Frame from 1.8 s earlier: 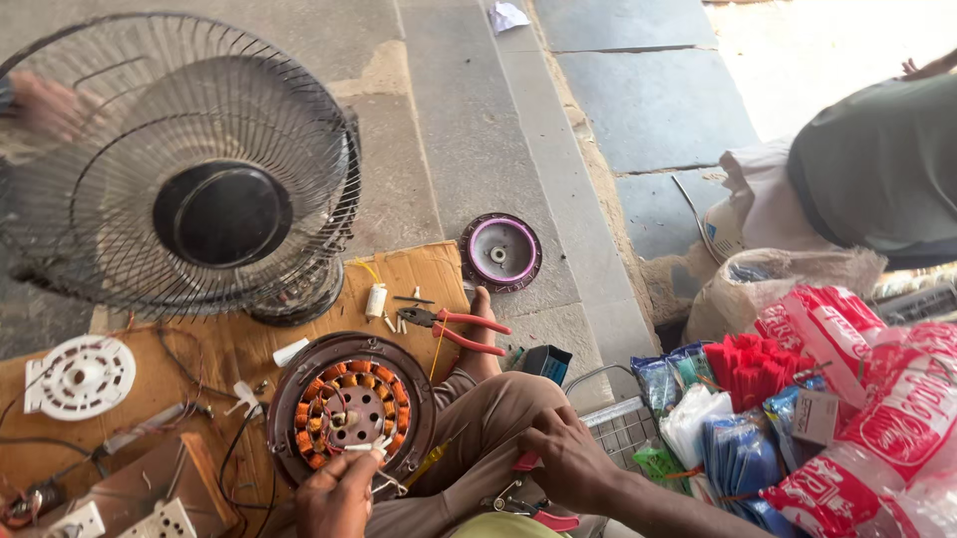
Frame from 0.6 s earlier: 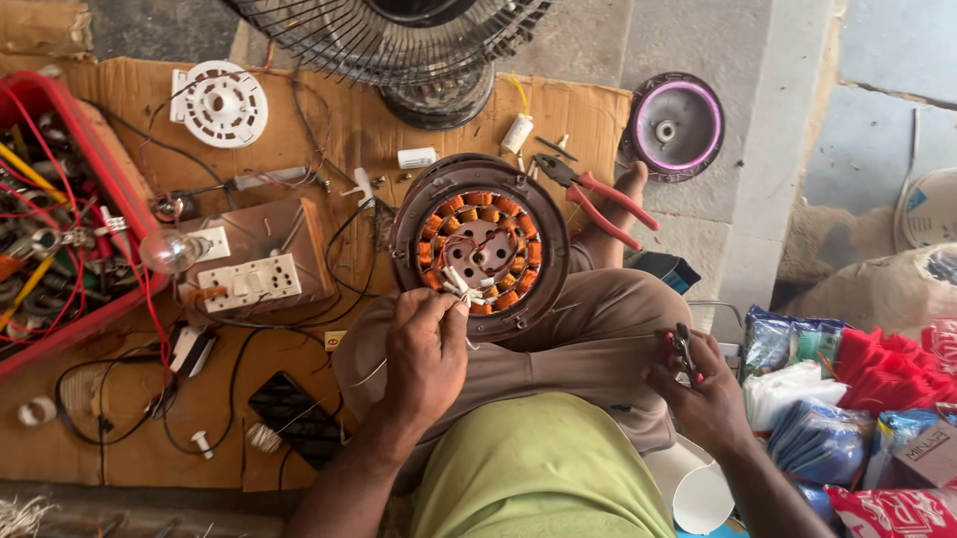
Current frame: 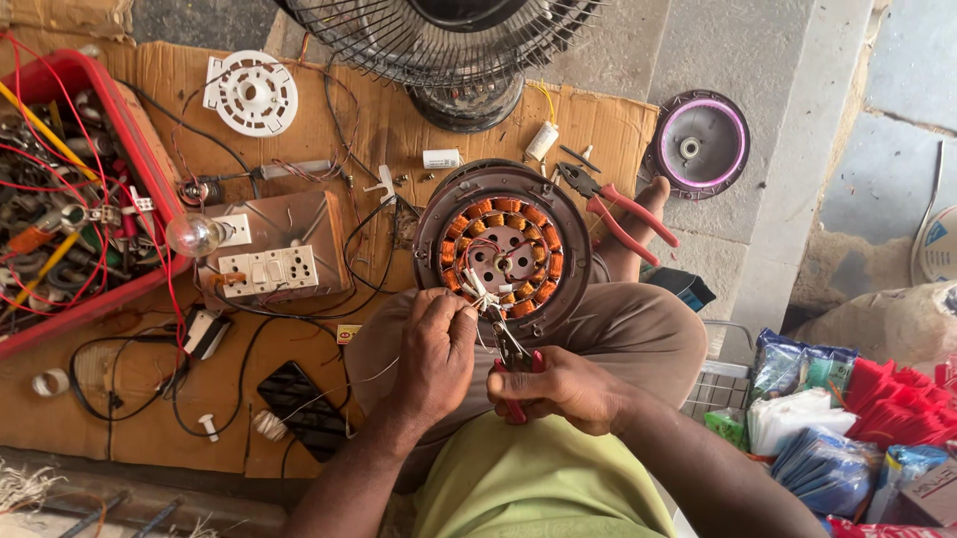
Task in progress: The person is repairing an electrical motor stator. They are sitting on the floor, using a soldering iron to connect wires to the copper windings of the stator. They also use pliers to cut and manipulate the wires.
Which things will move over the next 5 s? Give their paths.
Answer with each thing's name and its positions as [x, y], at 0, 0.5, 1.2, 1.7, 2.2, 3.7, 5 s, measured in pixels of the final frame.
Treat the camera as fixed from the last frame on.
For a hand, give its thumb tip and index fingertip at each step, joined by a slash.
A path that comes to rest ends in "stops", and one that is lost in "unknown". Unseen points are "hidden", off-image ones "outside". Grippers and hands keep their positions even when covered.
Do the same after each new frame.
red-handled wire stripper: [516, 368] [504, 362] [508, 359] [610, 384] [630, 416] stops
long white insulation sleeve: hidden [340, 430] [328, 423] [311, 441] [469, 392] stops
white binding thread: [374, 375] [373, 370] [365, 370] [334, 390] [334, 390] [453, 354] [530, 319]
left hand: [469, 309]/[467, 313] [466, 312]/[465, 316] [462, 318]/[460, 315] [432, 327]/[443, 333] [525, 373]/[533, 377] [529, 273]/[527, 253] [501, 314]/[492, 298]
right hand: [496, 380]/[499, 394] [488, 360]/[487, 371] [474, 358]/[514, 390] [580, 429]/[598, 365] [551, 455]/[529, 348] [561, 323]/[560, 303] [556, 330]/[553, 313]

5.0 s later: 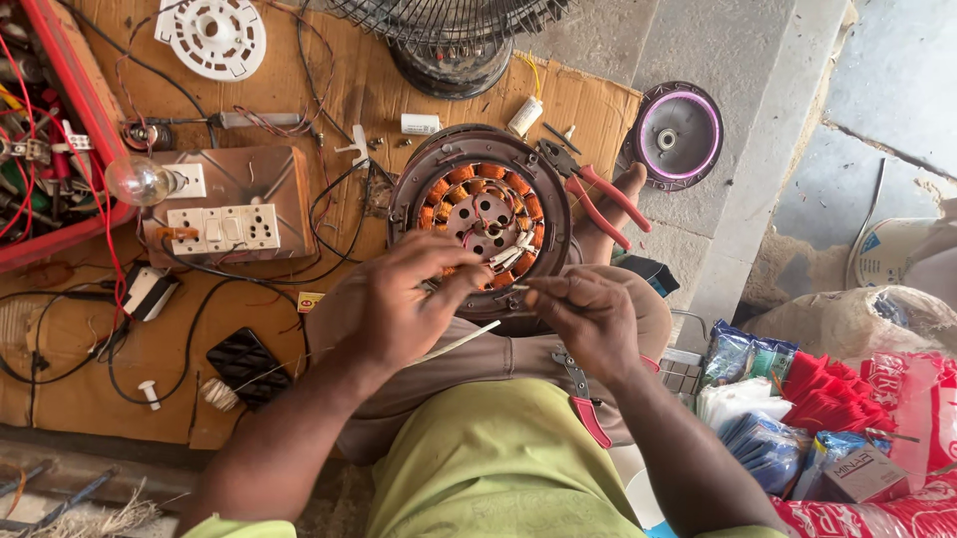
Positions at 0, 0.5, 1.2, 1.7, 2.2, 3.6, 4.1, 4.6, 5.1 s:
white binding thread: [505, 290] [380, 330] [363, 334] [364, 339] [374, 331] [368, 335] [512, 266] [540, 281] [508, 293]
left hand: [481, 278]/[473, 262] [512, 322]/[498, 355] [496, 328]/[505, 323] [484, 271]/[487, 248] [509, 257]/[500, 247] [504, 269]/[499, 248] [493, 242]/[507, 227] [490, 252]/[493, 249] [503, 261]/[503, 259]
right hand: [532, 302]/[530, 285] [516, 335]/[507, 317] [516, 339]/[514, 331] [571, 287]/[572, 285] [562, 274]/[566, 284] [528, 264]/[531, 260] [523, 263]/[528, 257] [564, 277]/[550, 263] [509, 272]/[491, 259]

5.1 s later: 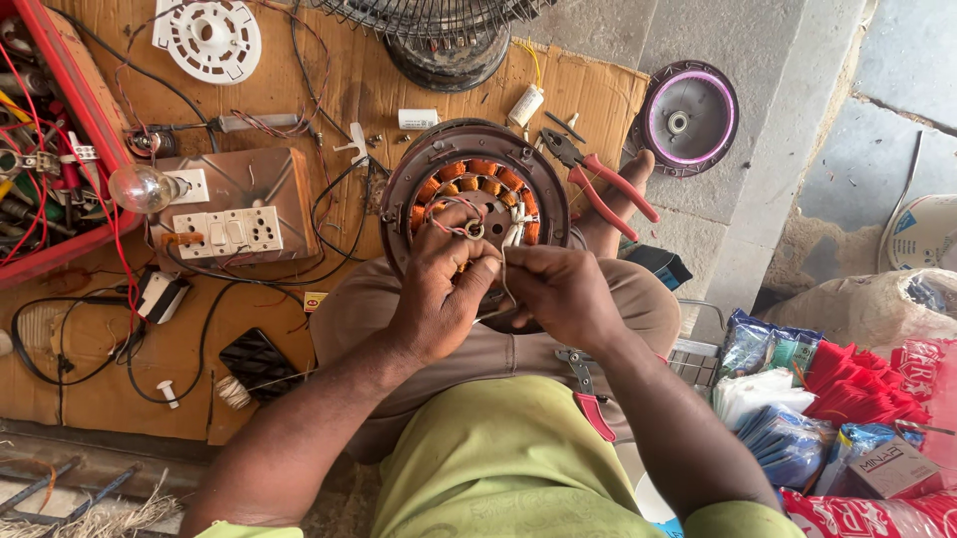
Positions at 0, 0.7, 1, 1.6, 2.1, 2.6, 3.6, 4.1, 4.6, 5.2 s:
white binding thread: [505, 291] [505, 252] [342, 340] [335, 341] [327, 344] [364, 314] [364, 323] [369, 311] [372, 315] [368, 304]
left hand: [494, 261]/[495, 259] [489, 259]/[483, 249] [478, 260]/[485, 255] [488, 268]/[489, 273] [475, 284]/[476, 264] [508, 266]/[502, 232] [509, 254]/[510, 247] [506, 276]/[495, 231] [508, 257]/[499, 243] [517, 238]/[496, 231]
right hand: [502, 271]/[485, 258] [547, 245]/[530, 247] [525, 248]/[519, 255] [501, 291]/[486, 274] [510, 269]/[506, 267] [530, 254]/[516, 251] [512, 277]/[511, 261] [547, 238]/[539, 224] [537, 221]/[527, 220] [577, 235]/[557, 232]

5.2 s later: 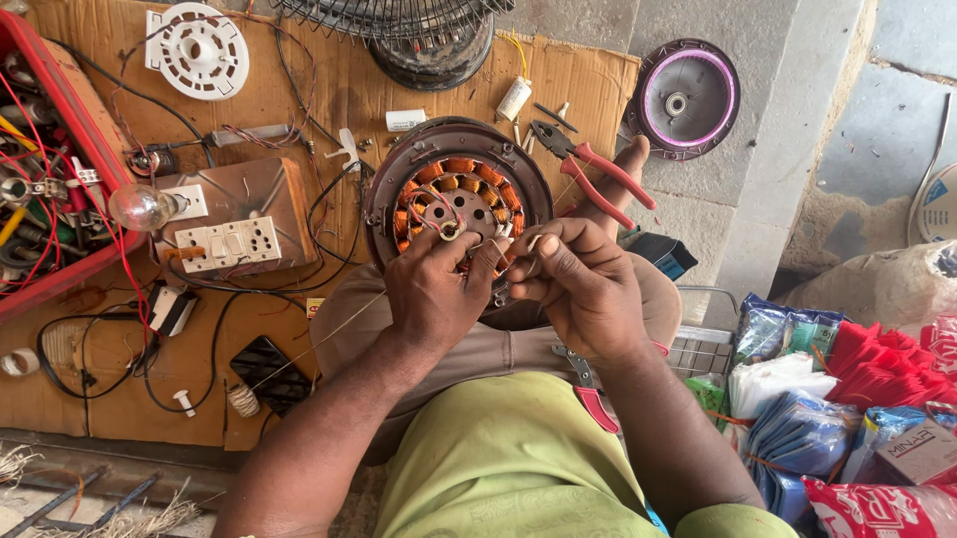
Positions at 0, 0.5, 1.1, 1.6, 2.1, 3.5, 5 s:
left hand: [500, 244]/[479, 238] [484, 239]/[482, 234] [482, 248]/[478, 244] [481, 249]/[479, 244] [480, 249]/[479, 242] [476, 275]/[472, 253] [467, 278]/[462, 255]
right hand: [558, 239]/[538, 237] [537, 262]/[530, 255] [521, 287]/[524, 275] [518, 282]/[521, 275] [506, 282]/[511, 268] [509, 275]/[513, 277] [473, 237]/[497, 247]

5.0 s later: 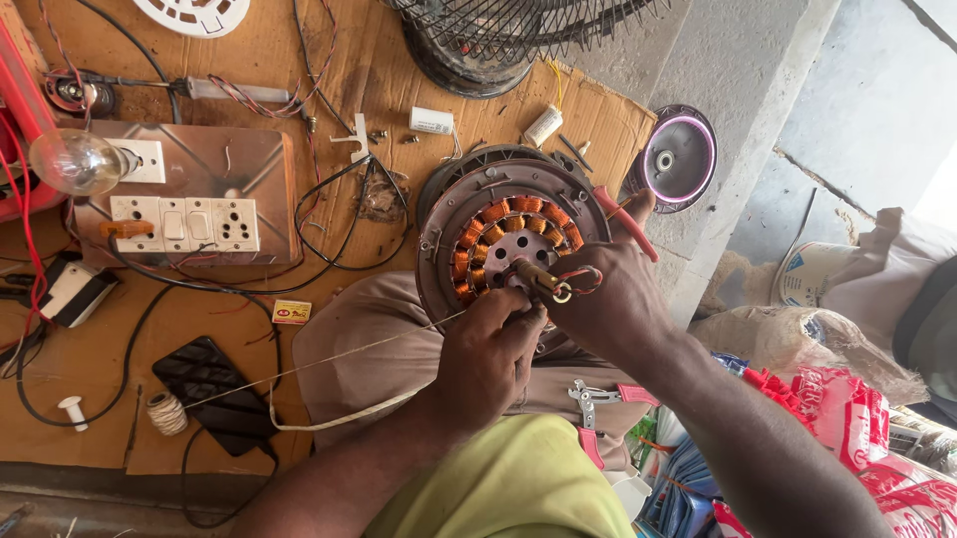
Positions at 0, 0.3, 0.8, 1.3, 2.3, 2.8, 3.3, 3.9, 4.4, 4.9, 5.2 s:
right hand: [538, 281]/[560, 294] [526, 284]/[549, 291] [578, 290]/[561, 280] [532, 277]/[566, 291] [553, 284]/[552, 261] [572, 292]/[555, 269] [546, 285]/[557, 269] [549, 289]/[565, 271] [570, 290]/[566, 271] [561, 275]/[565, 263] [547, 292]/[565, 267]

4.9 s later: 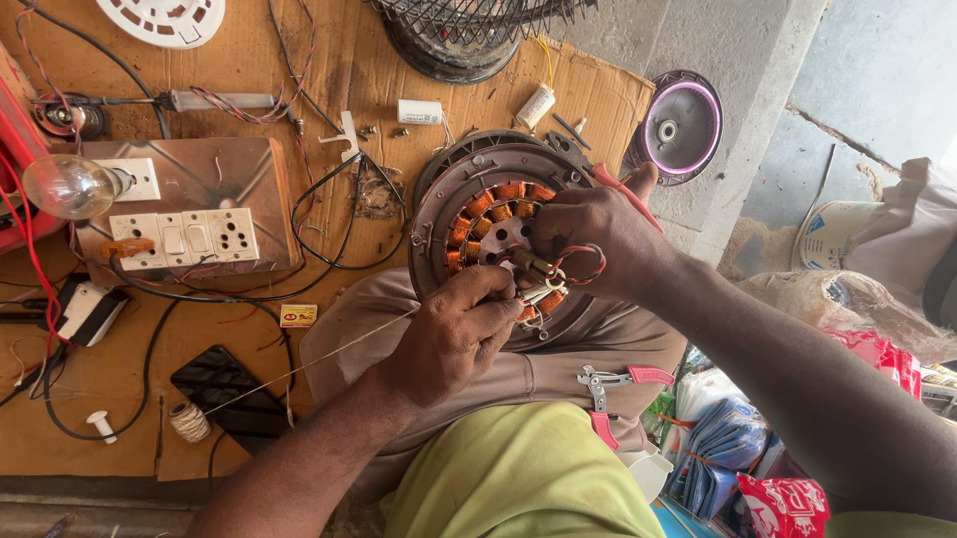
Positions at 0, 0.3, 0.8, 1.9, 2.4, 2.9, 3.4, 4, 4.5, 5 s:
white binding thread: [359, 338] [361, 337] [362, 339] [366, 338] [373, 348] [385, 350] [387, 340] [388, 343] [387, 343] [380, 341]
left hand: [518, 316]/[524, 305] [512, 316]/[517, 306] [517, 317]/[522, 307] [514, 314]/[521, 304] [521, 315]/[528, 303] [531, 300]/[541, 281] [519, 281]/[512, 280] [520, 282]/[516, 279] [525, 272]/[518, 273] [532, 274]/[525, 275]
right hand: [548, 260]/[550, 249] [533, 279]/[549, 252] [551, 271]/[547, 260] [544, 278]/[526, 260] [518, 281]/[528, 258] [539, 283]/[542, 281] [537, 305]/[544, 288] [520, 305]/[531, 285] [536, 307]/[548, 280] [551, 298]/[562, 287]

